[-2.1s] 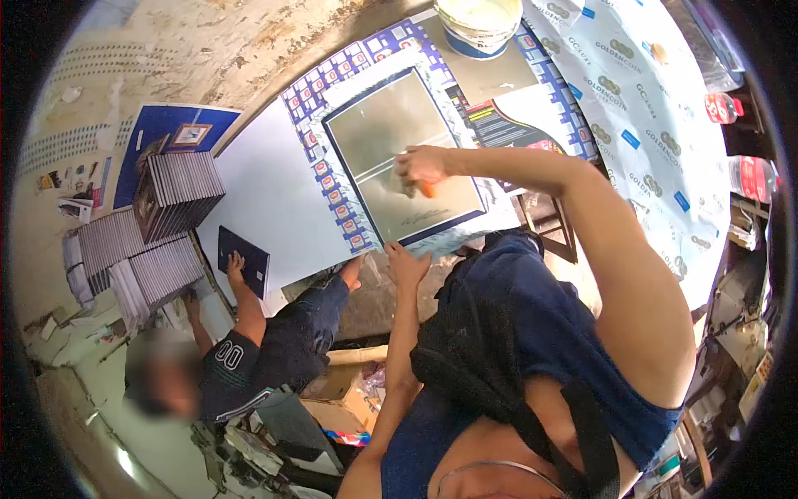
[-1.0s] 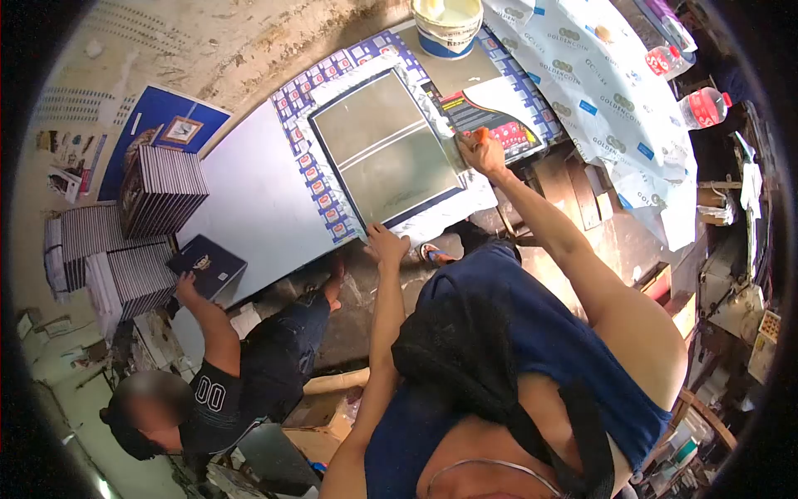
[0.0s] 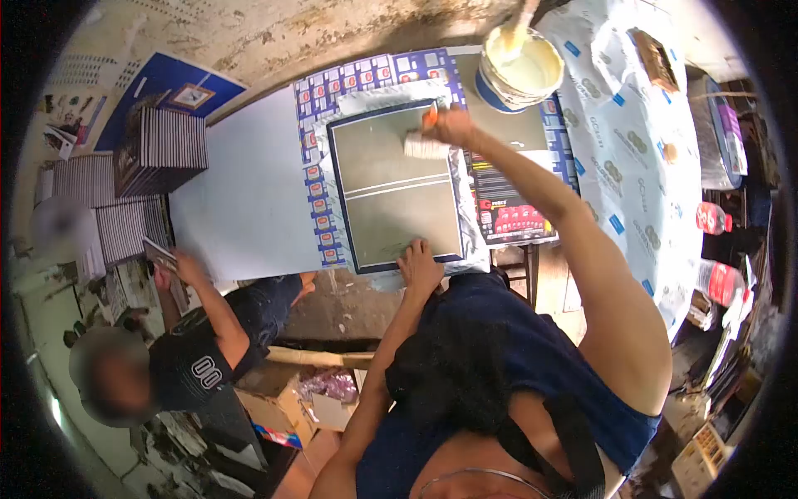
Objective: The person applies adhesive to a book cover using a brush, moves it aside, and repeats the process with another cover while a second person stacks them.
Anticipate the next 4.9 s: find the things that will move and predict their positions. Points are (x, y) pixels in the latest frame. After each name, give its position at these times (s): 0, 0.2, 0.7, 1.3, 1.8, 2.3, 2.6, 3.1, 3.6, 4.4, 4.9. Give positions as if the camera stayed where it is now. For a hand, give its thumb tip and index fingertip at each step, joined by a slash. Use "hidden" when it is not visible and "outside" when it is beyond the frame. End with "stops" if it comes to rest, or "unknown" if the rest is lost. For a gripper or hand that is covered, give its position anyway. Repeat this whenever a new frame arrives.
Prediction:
glue brush with orange handle: (428, 137) (413, 80) (363, 101) (318, 136) (322, 194) (446, 189) (498, 212) (486, 272) (439, 255) (556, 307) (576, 59)
grey book cover with navy border: (397, 187) (397, 187) (397, 187) (397, 187) (397, 187) (397, 187) (397, 185) (393, 184) (384, 190) (284, 220) (277, 228)
left hand: (436, 264)/(423, 243) (439, 262)/(424, 242) (440, 260)/(422, 242) (442, 257)/(421, 243) (402, 256)/(367, 246) (400, 253)/(369, 245) (350, 205)/(332, 202) (341, 195)/(329, 194) (330, 207)/(324, 208) (236, 234)/(234, 238) (293, 275)/(294, 273)
right hand: (425, 136)/(426, 125) (415, 84)/(419, 75) (366, 109)/(365, 97) (318, 139)/(316, 127) (326, 196)/(318, 199) (452, 194)/(449, 184) (506, 221)/(499, 205) (480, 279)/(483, 268) (437, 250)/(448, 251) (566, 327)/(566, 310) (586, 53)/(590, 50)

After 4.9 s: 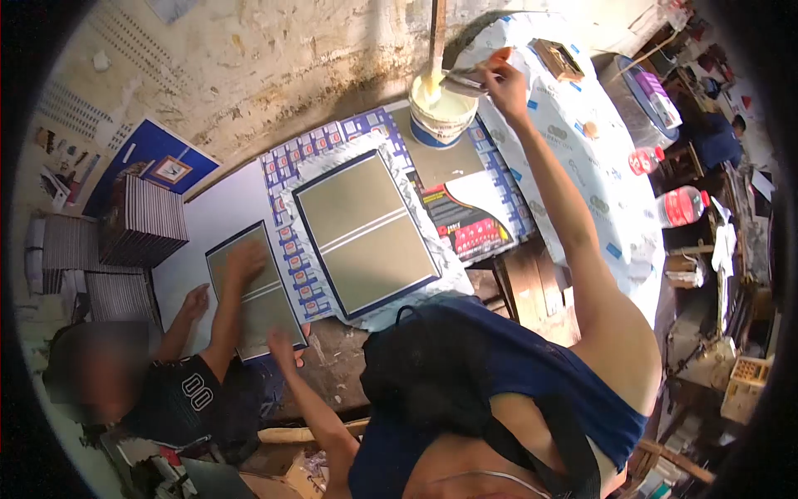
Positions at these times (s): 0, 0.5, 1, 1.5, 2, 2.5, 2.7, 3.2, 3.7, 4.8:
glue brush with orange handle: (475, 77) (439, 94) (443, 82) (419, 75) (309, 186) (389, 185) (434, 179) (501, 206) (475, 196) (487, 187)
grey book cover with navy border: (258, 292) (176, 277) stops
left hand: (279, 329)/(279, 329) (366, 391)/(369, 391) (363, 392)/(364, 392) (350, 326)/(337, 322) (374, 303)/(349, 265) (374, 308)/(351, 267) (374, 307)/(348, 269) (356, 305)/(341, 315) (346, 306)/(355, 313) (417, 215)/(404, 210)
right hand: (480, 68)/(485, 66) (438, 83)/(445, 87) (430, 72)/(438, 74) (400, 72)/(407, 61) (304, 186)/(308, 175) (386, 176)/(391, 182) (449, 165)/(447, 170) (525, 203)/(517, 202) (499, 190)/(492, 193) (523, 180)/(509, 189)

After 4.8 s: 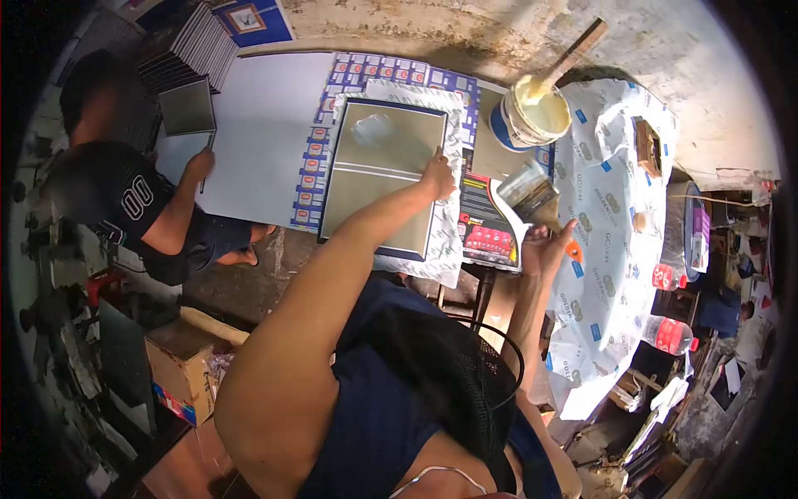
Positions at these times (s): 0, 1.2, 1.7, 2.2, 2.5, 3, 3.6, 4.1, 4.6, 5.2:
glue brush with orange handle: (540, 207) (367, 156) (407, 200) (545, 141) (559, 98) (375, 80) (358, 137) (348, 129) (339, 127) (355, 110)
left hand: (453, 191)/(443, 179) (372, 239)/(333, 208) (371, 239)/(333, 209) (366, 239)/(335, 209) stops
right hand: (574, 222)/(558, 222) (366, 158)/(365, 155) (400, 202)/(406, 199) (555, 147)/(549, 154) (568, 95)/(560, 97) (369, 83)/(377, 65) (360, 147)/(354, 141) (348, 130)/(345, 122) (340, 134)/(334, 128) (352, 111)/(350, 99)

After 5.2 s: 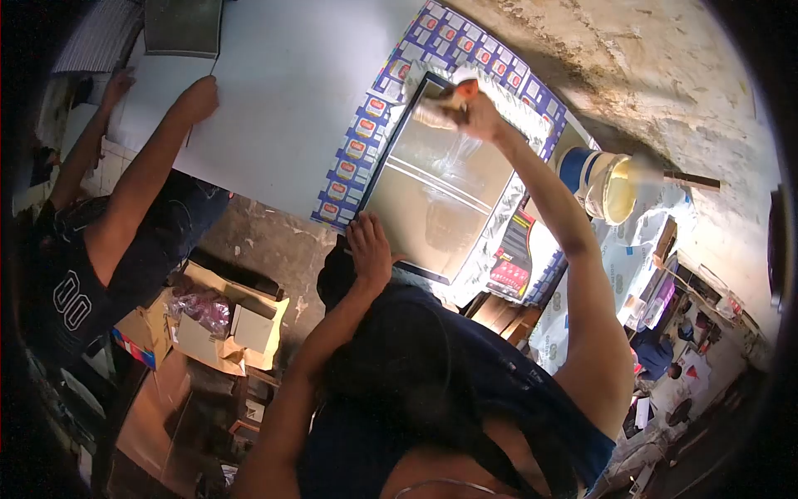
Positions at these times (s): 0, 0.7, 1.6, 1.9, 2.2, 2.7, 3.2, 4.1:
glue brush with orange handle: (446, 107) (538, 154) (518, 212) (539, 145) (539, 163) (468, 151) (476, 179) (539, 134)
right hand: (443, 108)/(444, 89) (533, 148)/(541, 146) (512, 215)/(515, 210) (534, 146)/(543, 143) (530, 164)/(535, 158) (458, 150)/(470, 146) (467, 174)/(477, 176) (539, 134)/(545, 126)

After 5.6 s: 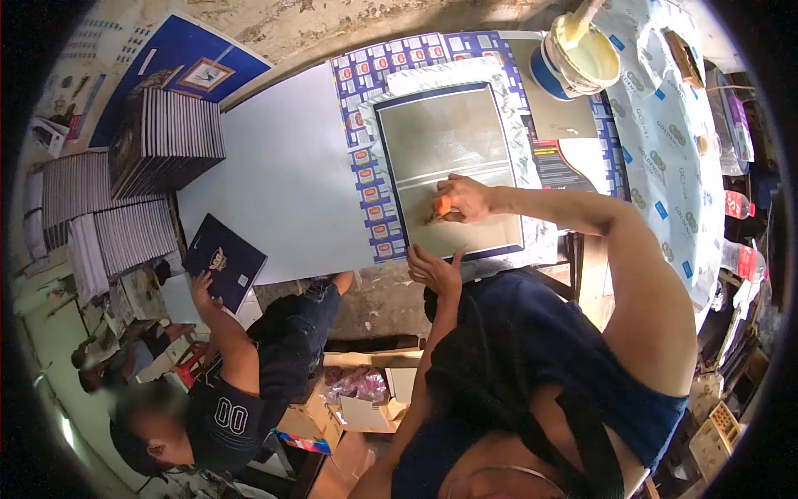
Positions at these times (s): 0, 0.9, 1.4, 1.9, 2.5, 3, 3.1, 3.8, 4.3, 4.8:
glue brush with orange handle: (436, 208) (518, 171) (545, 195) (522, 244) (431, 177) (415, 195) (413, 243) (438, 263) (440, 264) (455, 286)
left hand: (463, 249)/(414, 246) (465, 251)/(421, 246) (464, 251)/(419, 246) (465, 250)/(420, 245) (429, 117)/(416, 117) (437, 117)/(418, 124) (436, 114)/(415, 118) (440, 121)/(416, 114) (439, 117)/(415, 112) (433, 124)/(418, 119)
right hand: (444, 219)/(438, 213) (518, 175)/(511, 169) (539, 196)/(545, 184) (520, 248)/(524, 242) (438, 179)/(427, 170) (423, 217)/(408, 202) (420, 251)/(410, 243) (446, 275)/(434, 260) (440, 262)/(428, 252) (464, 293)/(452, 287)

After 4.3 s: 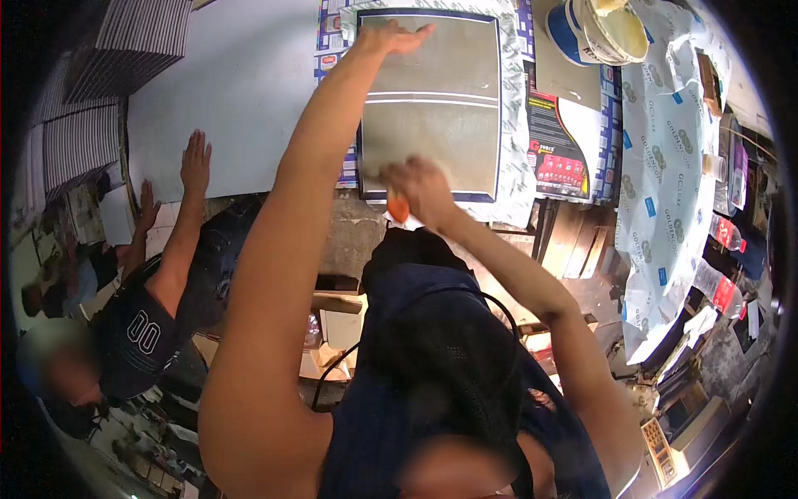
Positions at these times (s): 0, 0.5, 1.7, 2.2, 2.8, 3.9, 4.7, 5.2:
glue brush with orange handle: (395, 192) (409, 222) (513, 198) (458, 120) (487, 208) (554, 154) outside (371, 91)
left hand: (431, 32)/(404, 26) (422, 36)/(406, 31) (384, 211)/(372, 186) (388, 220)/(372, 189) (395, 219)/(371, 187) (463, 211)/(465, 179) (472, 198)/(461, 172) (470, 197)/(460, 177)
right hand: (396, 190)/(382, 175) (418, 234)/(405, 223) (516, 190)/(518, 201) (454, 124)/(457, 113) (489, 209)/(492, 201) (548, 153)/(554, 149) outside (368, 86)/(361, 78)

